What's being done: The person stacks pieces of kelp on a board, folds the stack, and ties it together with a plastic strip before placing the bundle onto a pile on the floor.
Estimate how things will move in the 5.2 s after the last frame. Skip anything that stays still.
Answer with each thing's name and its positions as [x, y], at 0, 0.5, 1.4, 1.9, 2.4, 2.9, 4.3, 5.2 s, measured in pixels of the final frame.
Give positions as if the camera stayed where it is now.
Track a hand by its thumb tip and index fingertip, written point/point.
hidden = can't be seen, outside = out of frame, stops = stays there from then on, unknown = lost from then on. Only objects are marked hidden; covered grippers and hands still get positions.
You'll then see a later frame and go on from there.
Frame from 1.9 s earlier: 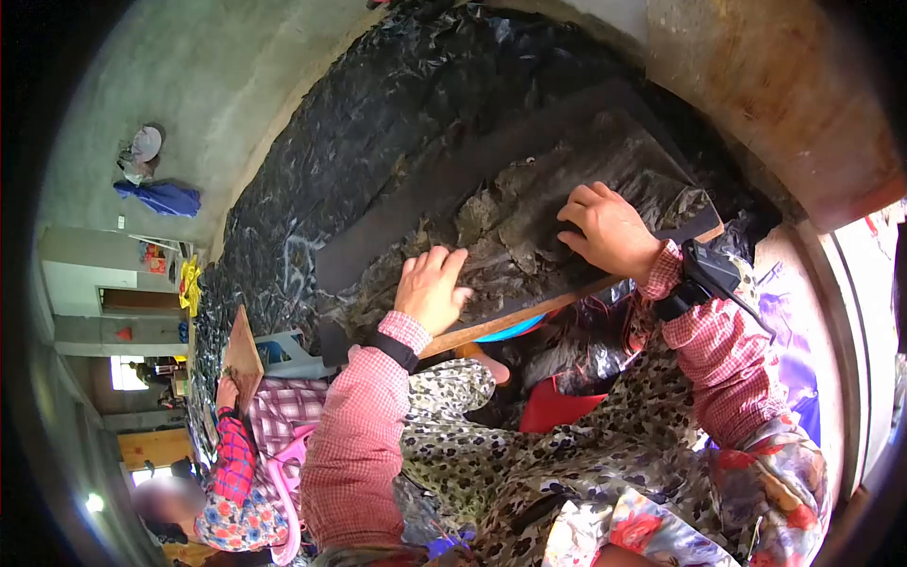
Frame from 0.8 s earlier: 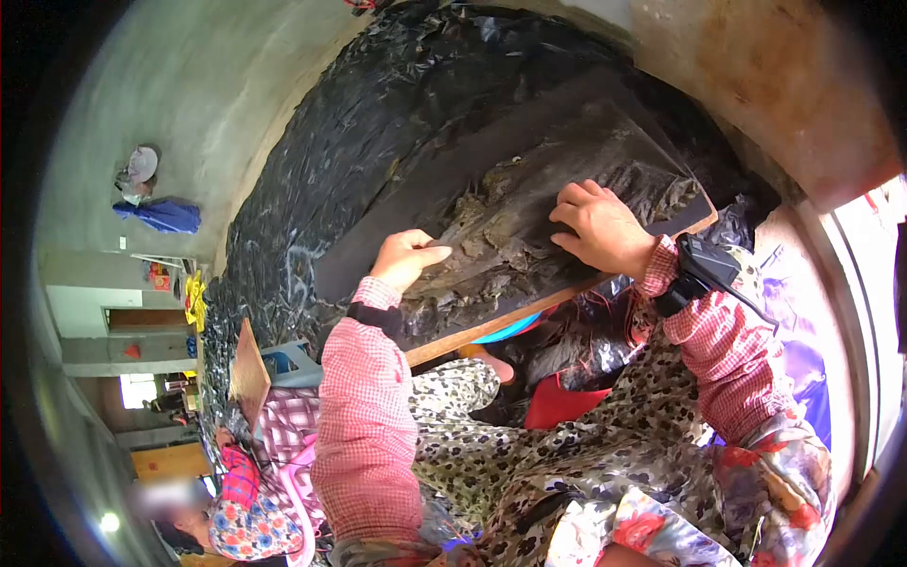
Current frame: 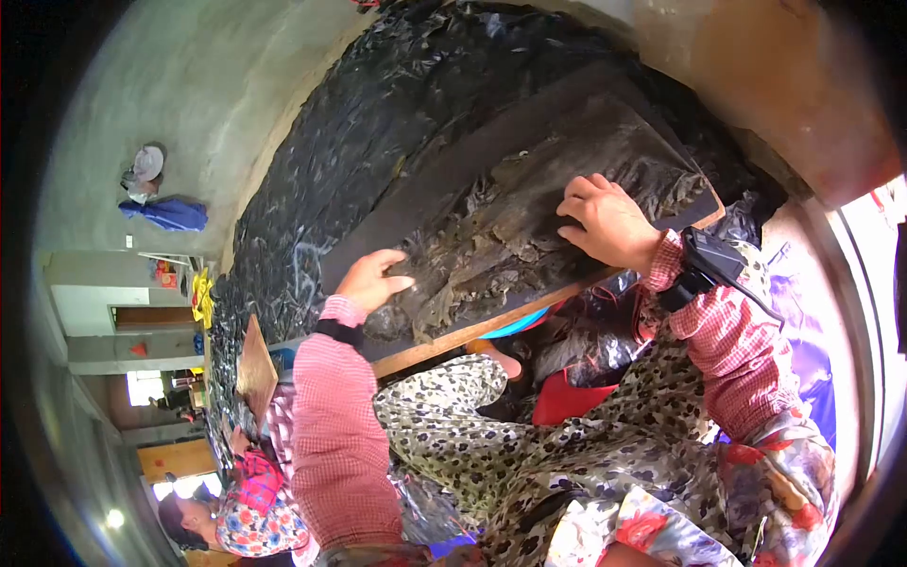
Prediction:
stack of dark kelp sheets: [524, 227] [516, 232] [506, 232] [540, 211] [563, 183] [555, 169] [490, 239] [486, 235]
left hand: [414, 285]/[400, 254] [392, 278]/[393, 261] [365, 301]/[362, 281] [470, 282]/[472, 249] [641, 224]/[648, 193] [619, 149]/[615, 125] [381, 326]/[372, 315] [353, 299]/[341, 297]

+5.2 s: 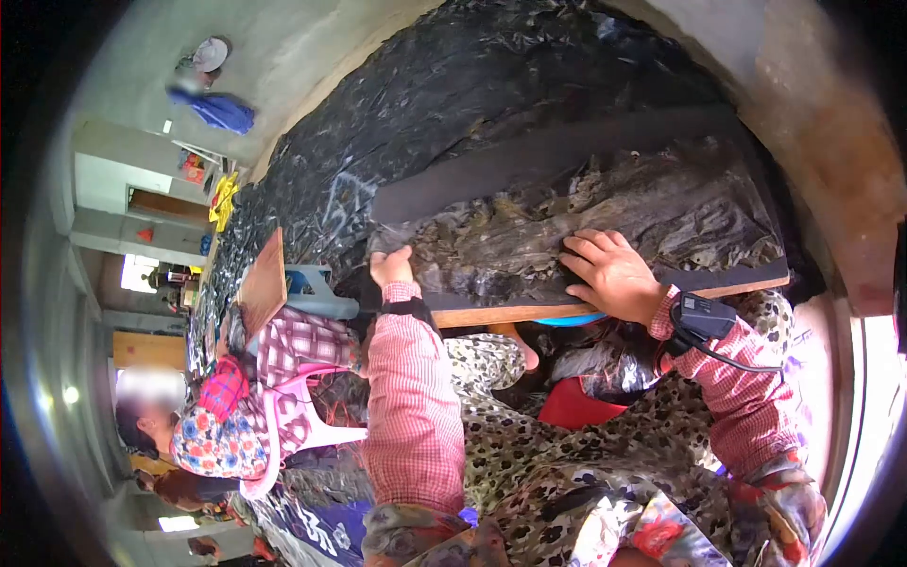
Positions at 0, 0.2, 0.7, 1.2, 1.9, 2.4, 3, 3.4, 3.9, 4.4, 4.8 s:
stack of dark kelp sheets: [574, 224] [592, 224] [642, 218] [629, 226] [631, 217] [637, 218] [635, 221] [631, 214] [583, 227] [537, 231] [535, 231]
left hand: [409, 241]/[395, 236] [420, 222]/[405, 208] [540, 247]/[545, 215] [558, 237]/[559, 204] [544, 259]/[522, 223] [500, 258]/[491, 237] [608, 259]/[592, 216] [621, 258]/[606, 215] [547, 189]/[568, 189] [485, 208]/[491, 202] [488, 225]/[482, 221]
right hand: [575, 290]/[567, 256] [576, 290]/[568, 257] [595, 278]/[591, 260] [628, 230]/[623, 196] [614, 252]/[612, 219] [620, 248]/[604, 230] [750, 208]/[763, 196] [742, 216]/[755, 201] [633, 194]/[641, 186] [558, 253]/[556, 230] [575, 269]/[573, 239]

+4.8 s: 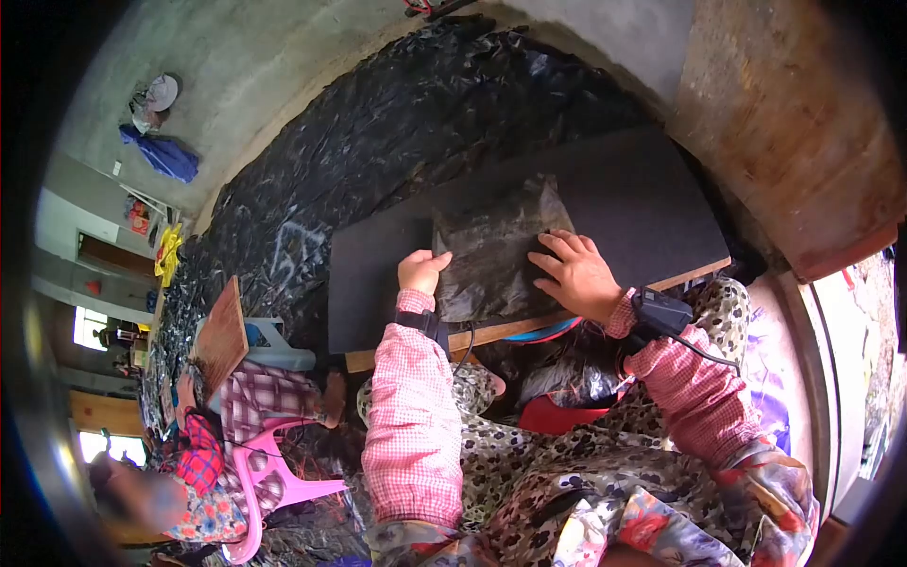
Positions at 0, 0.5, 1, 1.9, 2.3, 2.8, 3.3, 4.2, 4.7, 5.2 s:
stack of dark kelp sheets: [496, 255] [540, 255] [569, 255] [555, 236] [549, 235] [551, 236] [557, 233] [542, 247] [490, 264] [487, 269]
black mat: [510, 191] [510, 191] [510, 191] [510, 191] [510, 191] [522, 234] [527, 240] [529, 243] [519, 246] [519, 246]
left hand: [450, 255]/[442, 253] [494, 283]/[483, 290] [534, 322]/[553, 293] [509, 291]/[527, 264] [483, 307]/[491, 267] [446, 335]/[452, 296] [487, 307]/[489, 289] [495, 288]/[507, 267] [535, 325]/[536, 302] [515, 349]/[513, 333]
right hand: [541, 283]/[536, 255] [603, 230]/[605, 208] [643, 211]/[645, 196] [646, 204]/[647, 193] [642, 208]/[645, 194] [624, 242]/[625, 226] [581, 303]/[582, 276] [632, 230]/[633, 223] [607, 245]/[609, 238] [571, 302]/[565, 294]

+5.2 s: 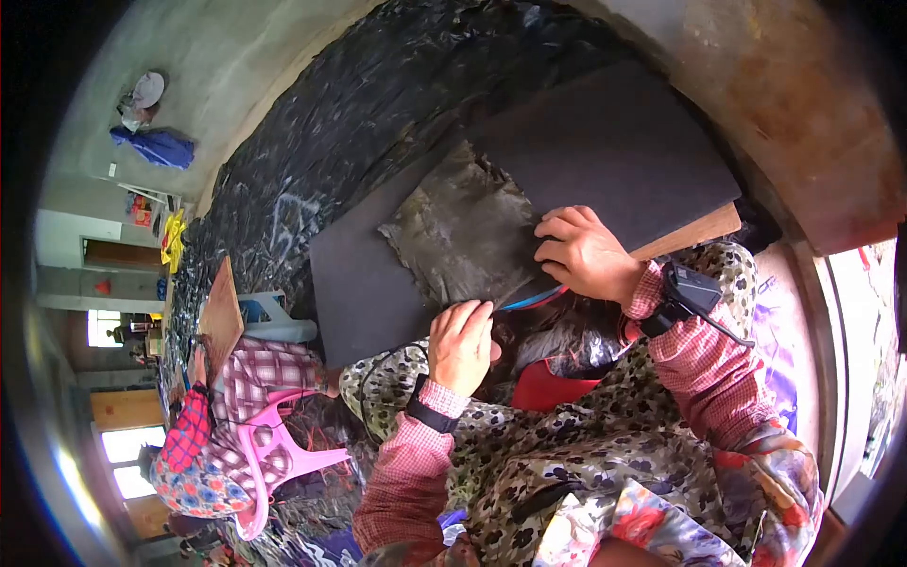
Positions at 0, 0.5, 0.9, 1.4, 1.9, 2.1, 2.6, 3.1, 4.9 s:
left hand: [488, 322]/[485, 304] [484, 203]/[462, 171] [476, 207]/[448, 181] [351, 325]/[386, 309] [376, 391]/[384, 380] [346, 435]/[354, 433] [391, 479]/[398, 481] [409, 452]/[414, 451] [576, 337]/[579, 324]
right hand: [550, 269]/[543, 259] [549, 265]/[543, 257] [549, 267]/[542, 258] [564, 231]/[567, 226] [636, 251]/[632, 241] [625, 258]/[619, 257] [592, 301]/[590, 293] [679, 286]/[680, 277] [780, 374]/[776, 333]

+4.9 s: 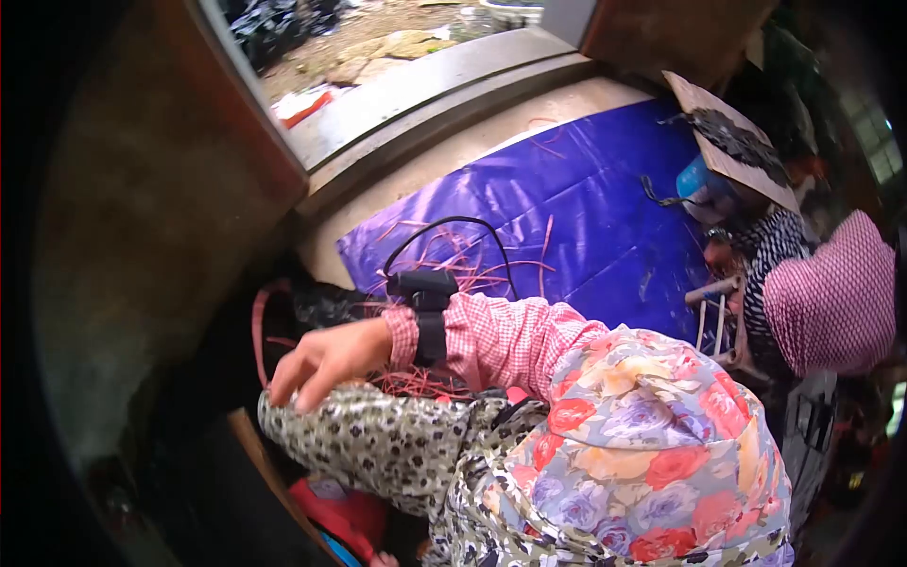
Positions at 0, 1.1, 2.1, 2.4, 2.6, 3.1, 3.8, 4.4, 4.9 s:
red plastic strip: [259, 333] [343, 566] [292, 564] [286, 563] outside outside outside outside outside
left hand: [370, 562]/[364, 545] outside outside outside outside outside outside outside outside
right hand: [312, 457]/[283, 444] [293, 532]/[298, 537] [281, 564]/[288, 560] outside/[293, 564] outside outside outside outside outside

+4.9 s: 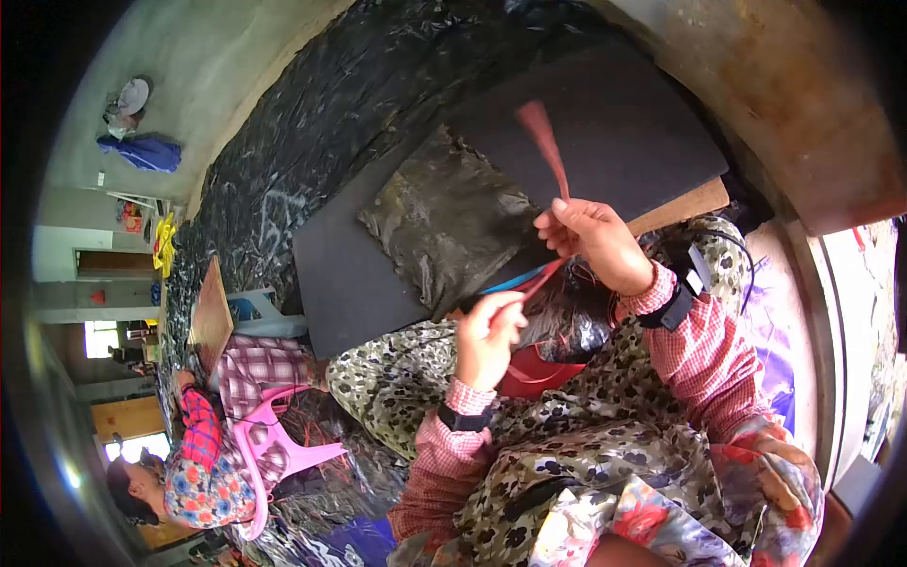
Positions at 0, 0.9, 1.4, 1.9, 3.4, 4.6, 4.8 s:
stack of dark kelp sheets: [446, 217] [431, 218] [437, 222] [439, 212] [429, 194] [432, 200] [437, 207]
red plastic strip: [564, 213] [582, 226] [555, 245] [567, 230] [534, 187] [535, 203] [521, 218]
left hand: [516, 308]/[521, 300] [499, 276]/[475, 257] [483, 301]/[469, 283] [499, 283]/[483, 268] [463, 263]/[454, 245] [457, 272]/[422, 268] [428, 275]/[420, 268]
right hand: [561, 197]/[543, 224] [564, 204]/[555, 224] [563, 206]/[557, 220] [575, 211]/[566, 221] [498, 242]/[479, 224] [502, 206]/[492, 187] [511, 224]/[497, 207]

